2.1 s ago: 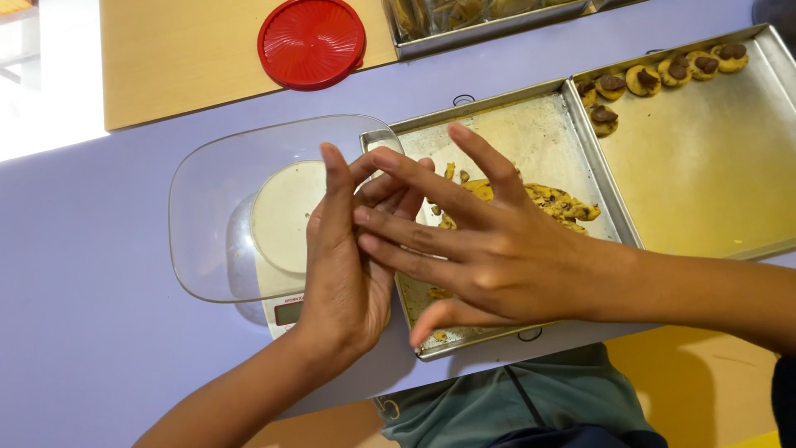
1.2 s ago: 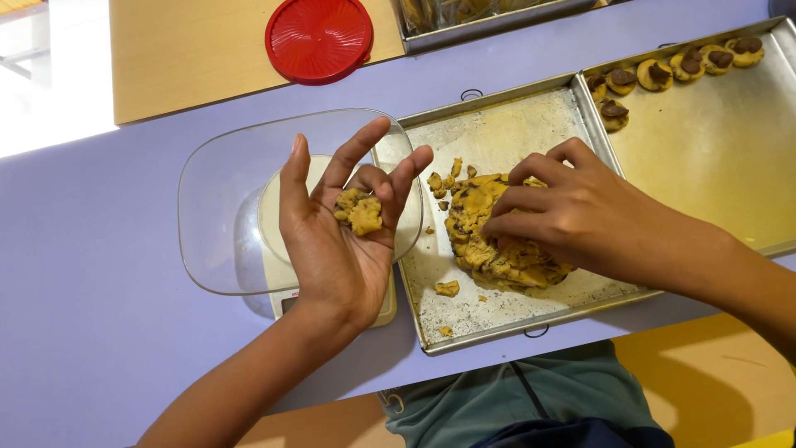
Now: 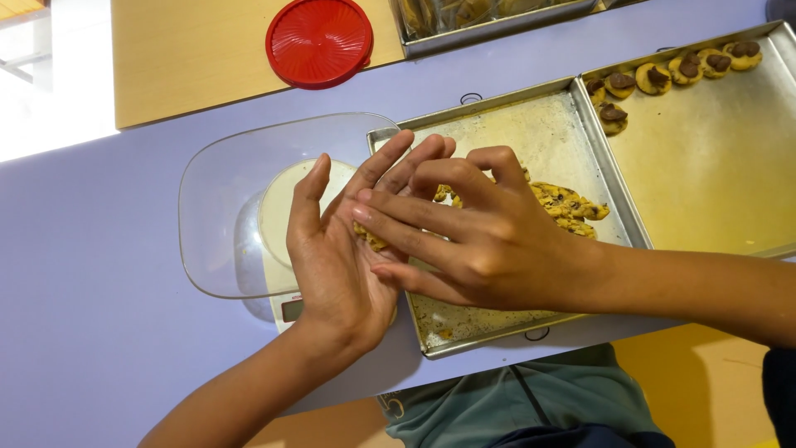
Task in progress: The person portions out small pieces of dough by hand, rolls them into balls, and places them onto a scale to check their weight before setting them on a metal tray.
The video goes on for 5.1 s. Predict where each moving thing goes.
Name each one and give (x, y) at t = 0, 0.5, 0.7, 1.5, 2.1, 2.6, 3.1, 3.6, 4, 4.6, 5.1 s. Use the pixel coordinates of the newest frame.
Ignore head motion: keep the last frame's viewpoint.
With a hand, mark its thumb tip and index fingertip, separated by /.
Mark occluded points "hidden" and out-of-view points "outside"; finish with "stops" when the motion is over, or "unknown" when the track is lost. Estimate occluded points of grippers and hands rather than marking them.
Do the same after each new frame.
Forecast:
small piece of cookie dough: (371, 233) (364, 225) (361, 222) (355, 207) (358, 208) (361, 209) (374, 214) (378, 231) (372, 225) (381, 232) (390, 228)
left hand: (327, 156)/(412, 138) (332, 162)/(417, 161) (294, 142)/(389, 131) (288, 137)/(375, 111) (293, 139)/(377, 117) (300, 140)/(383, 126) (327, 150)/(397, 138) (347, 157)/(405, 147) (355, 155)/(403, 145) (351, 155)/(409, 149) (372, 148)/(419, 147)
right hand: (371, 255)/(359, 214) (382, 226)/(366, 229) (364, 274)/(352, 198) (502, 241)/(484, 213) (496, 200)/(501, 208) (496, 203)/(485, 203) (413, 199)/(402, 179) (390, 211)/(370, 215) (391, 207)/(361, 211) (383, 197)/(371, 215) (426, 187)/(389, 195)

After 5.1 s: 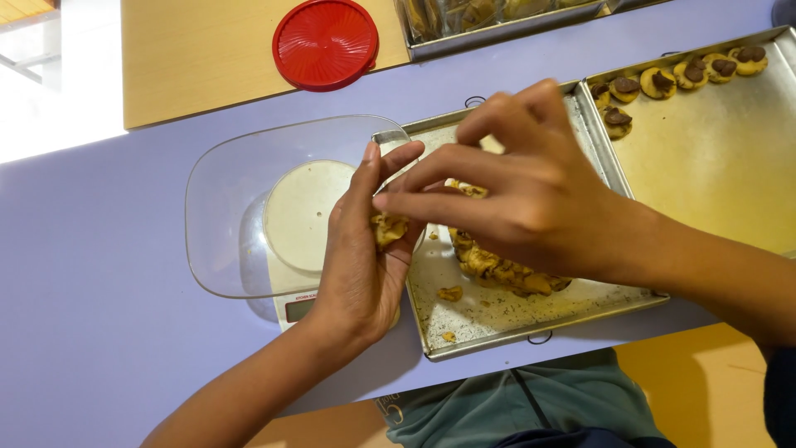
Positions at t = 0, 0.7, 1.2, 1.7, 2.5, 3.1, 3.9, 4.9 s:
small piece of cookie dough: (389, 228) (380, 219) (357, 226) hidden hidden hidden (423, 235) (421, 227)
left hand: (371, 148)/(419, 148) (339, 143)/(381, 114) (304, 157)/(384, 112) (313, 165)/(410, 136) (351, 193)/(410, 131) (379, 189)/(430, 147) (367, 192)/(433, 169) (396, 203)/(447, 170)
right hand: (424, 187)/(388, 195) (480, 204)/(456, 158) (370, 257)/(340, 187) (383, 241)/(355, 233) (393, 376)/(333, 228) (426, 372)/(346, 241) (441, 317)/(389, 207) (470, 380)/(385, 269)

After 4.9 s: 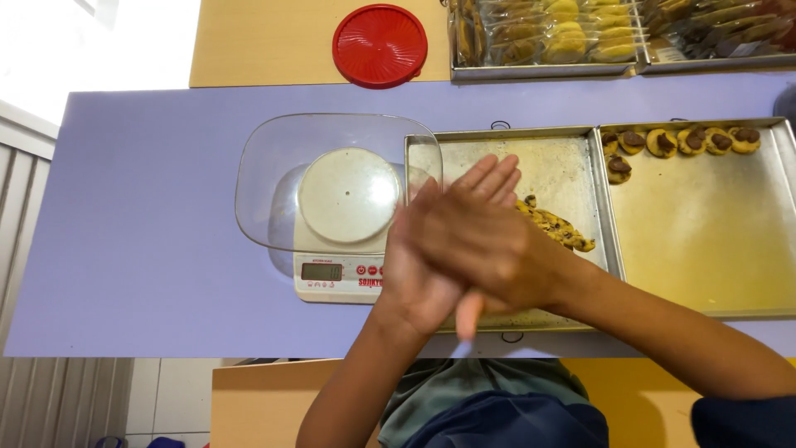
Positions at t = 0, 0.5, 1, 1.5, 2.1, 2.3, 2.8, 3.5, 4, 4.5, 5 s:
small piece of cookie dough: (450, 203) (449, 200) hidden hidden hidden hidden (447, 224) (452, 211) (455, 203) (432, 236) (417, 238)
left hand: (430, 177)/(484, 157) (426, 165)/(481, 140) (416, 158)/(468, 128) (425, 170)/(484, 144) (421, 183)/(471, 153) (427, 181)/(474, 150) (434, 191)/(463, 172) (440, 187)/(484, 160) (431, 191)/(471, 159) (402, 176)/(444, 152) (390, 184)/(433, 160)
right hand: (469, 349)/(409, 234) (455, 248)/(435, 186) (480, 322)/(428, 214) (462, 356)/(409, 232) (470, 346)/(420, 237) (451, 328)/(419, 226) (464, 294)/(434, 210) (477, 349)/(432, 238) (494, 301)/(442, 195) (493, 285)/(416, 149) (408, 233)/(393, 176)

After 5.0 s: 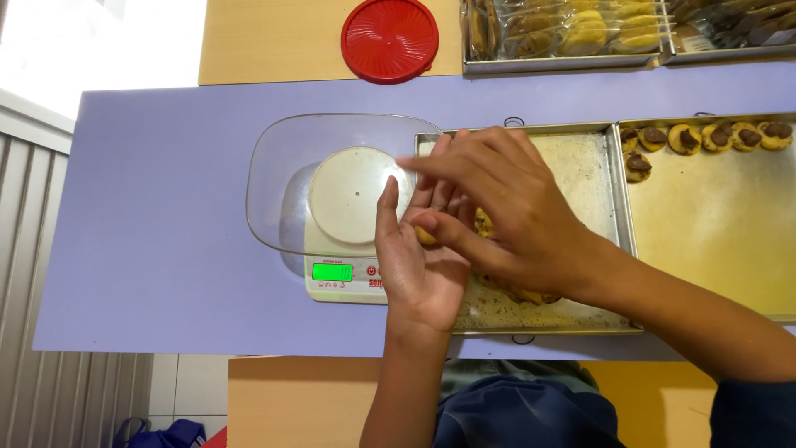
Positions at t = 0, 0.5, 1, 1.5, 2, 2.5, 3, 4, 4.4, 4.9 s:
small piece of cookie dough: (427, 231) (422, 234) (363, 158) (351, 191) (353, 192) (352, 192) (355, 192) (356, 193) (358, 180) (450, 252)
left hand: (398, 176)/(443, 150) (375, 187)/(426, 138) (429, 226)/(439, 232) (433, 234)/(443, 240) (447, 227)/(455, 234) (450, 226)/(460, 232) (447, 226)/(457, 232) (441, 227)/(452, 230) (441, 231)/(454, 234) (421, 203)/(463, 181)
right hand: (418, 228)/(402, 168) (424, 250)/(416, 220) (371, 165)/(349, 147) (353, 201)/(336, 189) (354, 191)/(336, 168) (358, 181)/(345, 169) (353, 200)/(339, 186) (353, 193)/(354, 187) (363, 188)/(364, 179) (458, 278)/(433, 235)

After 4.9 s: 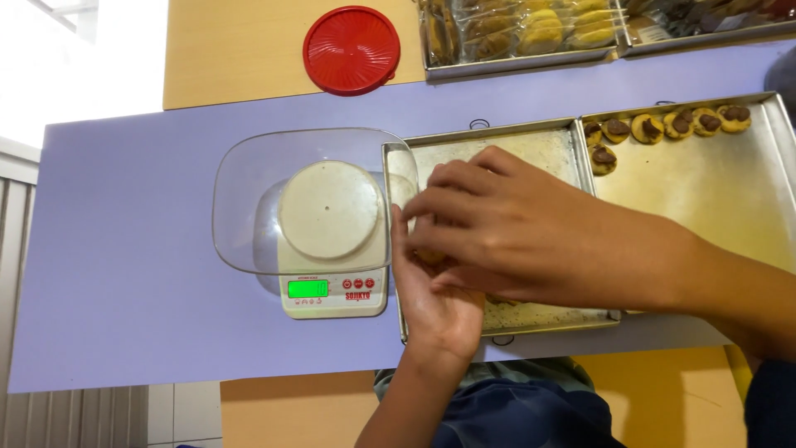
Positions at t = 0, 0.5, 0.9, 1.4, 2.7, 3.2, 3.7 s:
small piece of cookie dough: (429, 254) hidden hidden hidden (454, 247) (578, 212) (669, 163)
left hand: (399, 205)/(441, 182) (381, 208)/(453, 142) (361, 212)/(467, 137) (365, 283)/(378, 191) (362, 192)/(446, 140) (394, 186)/(459, 149) (405, 194)/(460, 164)
right hand: (436, 280)/(409, 238) (372, 299)/(332, 199) (349, 277)/(399, 248) (381, 308)/(429, 258) (461, 253)/(434, 216) (594, 226)/(580, 185) (670, 163)/(683, 147)

